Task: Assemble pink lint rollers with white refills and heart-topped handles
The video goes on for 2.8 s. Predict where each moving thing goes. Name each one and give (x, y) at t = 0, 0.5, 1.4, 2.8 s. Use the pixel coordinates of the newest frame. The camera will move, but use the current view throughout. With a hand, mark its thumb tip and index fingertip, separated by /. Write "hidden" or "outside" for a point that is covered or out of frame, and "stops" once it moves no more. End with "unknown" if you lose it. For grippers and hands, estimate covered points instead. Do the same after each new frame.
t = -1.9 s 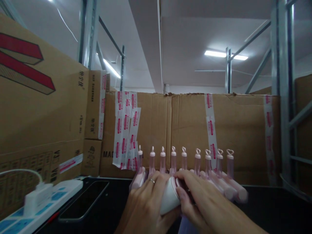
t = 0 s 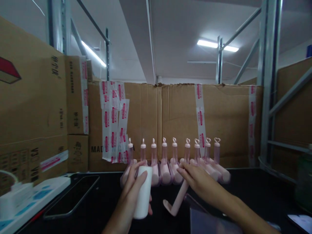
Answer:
white refill roll: (143, 192) (157, 207) (146, 211) (140, 177)
pink roller frame: (179, 198) (182, 204) (180, 206) (180, 206)
left hand: (147, 172)/(145, 165) (169, 199)/(166, 187) (162, 206)/(162, 201) (136, 165)/(133, 166)
right hand: (180, 171)/(181, 178) (181, 179)/(176, 177) (166, 206)/(155, 193) (148, 190)/(144, 182)

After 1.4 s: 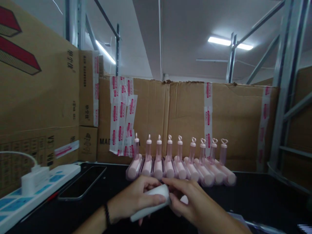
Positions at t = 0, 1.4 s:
white refill roll: (151, 201) (146, 169)
left hand: (167, 198)/(167, 194) (143, 157)/(140, 158)
right hand: (170, 199)/(160, 186) (154, 182)/(150, 175)

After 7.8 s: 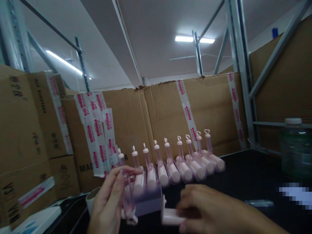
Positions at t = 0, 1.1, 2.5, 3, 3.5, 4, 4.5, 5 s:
pink roller frame: (174, 216) (171, 224) stops
translucent pink handle tube: (127, 192) hidden hidden hidden hidden outside stops
pink heart-topped cap: (130, 216) (165, 201) hidden (137, 227) stops
white refill roll: (215, 164) (215, 164) (215, 164) (213, 162) (213, 153) (211, 159) (207, 170) (200, 188)
pink roller frame: (214, 158) (214, 158) (214, 158) (211, 157) (217, 147) (174, 229) (189, 195) (198, 176)
translucent roller cover: (220, 169) (220, 169) (220, 169) (217, 168) (213, 156) (211, 163) (209, 174) (204, 194)
translucent pink handle tube: (209, 145) (209, 145) (209, 145) (209, 145) (225, 138) (159, 199) (116, 175) (135, 193)
pink heart-topped cap: (207, 133) (207, 133) (207, 133) (207, 133) (232, 127) (146, 166) (93, 168) (129, 161)
left hand: (126, 175)/(131, 173) (161, 208)/(167, 192) unknown
right hand: (182, 230)/(181, 221) (165, 185)/(168, 208) (135, 223)/(138, 217) (213, 151)/(217, 153) (215, 143)/(217, 144) outside unknown

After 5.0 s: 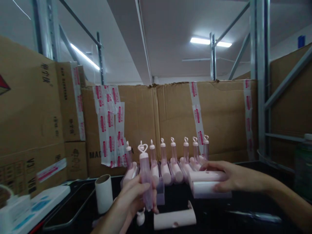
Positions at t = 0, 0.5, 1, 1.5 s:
white refill roll: (208, 188) (212, 198) stops
pink roller frame: (207, 176) (207, 188) stops
translucent roller cover: (212, 194) (214, 202) stops
translucent pink handle tube: (147, 182) (157, 195) (165, 204) (148, 200)
pink heart-topped cap: (143, 151) (172, 183) (173, 201) (191, 175)
left hand: (149, 181)/(156, 185) (164, 199)/(162, 183) (175, 210)/(172, 207) (165, 198)/(156, 214)
right hand: (215, 191)/(202, 175) (195, 175)/(196, 180) (176, 193)/(178, 218) (191, 171)/(182, 192)

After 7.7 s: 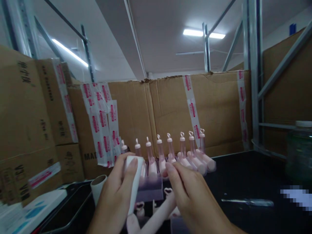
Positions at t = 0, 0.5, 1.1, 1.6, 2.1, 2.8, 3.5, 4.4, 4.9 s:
white refill roll: (134, 183) (118, 170) (150, 179) (153, 193) (156, 203) (142, 186) (151, 174) (152, 175) (65, 229)
pink roller frame: (158, 218) (185, 172) (190, 190) (188, 190) (185, 190) (185, 190) hidden hidden hidden
round pink end cap: hidden (120, 191) hidden hidden (173, 198) (186, 174) hidden hidden hidden
round pink end cap: hidden hidden hidden hidden hidden hidden (173, 181) (172, 183) (137, 188)
left hand: (142, 163)/(142, 159) (119, 154)/(127, 155) (155, 180)/(153, 170) (163, 198)/(164, 180) (165, 216)/(166, 192) (147, 169)/(145, 157) (142, 170)/(135, 168) (147, 167)/(133, 167) (67, 227)/(76, 203)
right hand: (166, 165)/(163, 184) (196, 159)/(197, 165) (195, 185)/(186, 174) (170, 188)/(158, 177) (175, 208)/(164, 180) (179, 166)/(178, 170) (168, 181)/(165, 179) (167, 181)/(166, 194) (139, 181)/(136, 185)

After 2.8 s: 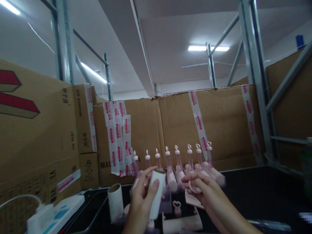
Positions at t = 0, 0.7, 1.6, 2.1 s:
white refill roll: (156, 194) (163, 184) (164, 185) (95, 226)
round pink end cap: hidden (182, 192) (182, 194) (150, 196)
left hand: (159, 179)/(157, 168) (156, 180)/(149, 177) (160, 177)/(148, 176) (97, 224)/(102, 204)
right hand: (188, 178)/(187, 182) (178, 192)/(175, 190) (178, 192)/(177, 204) (152, 190)/(149, 194)

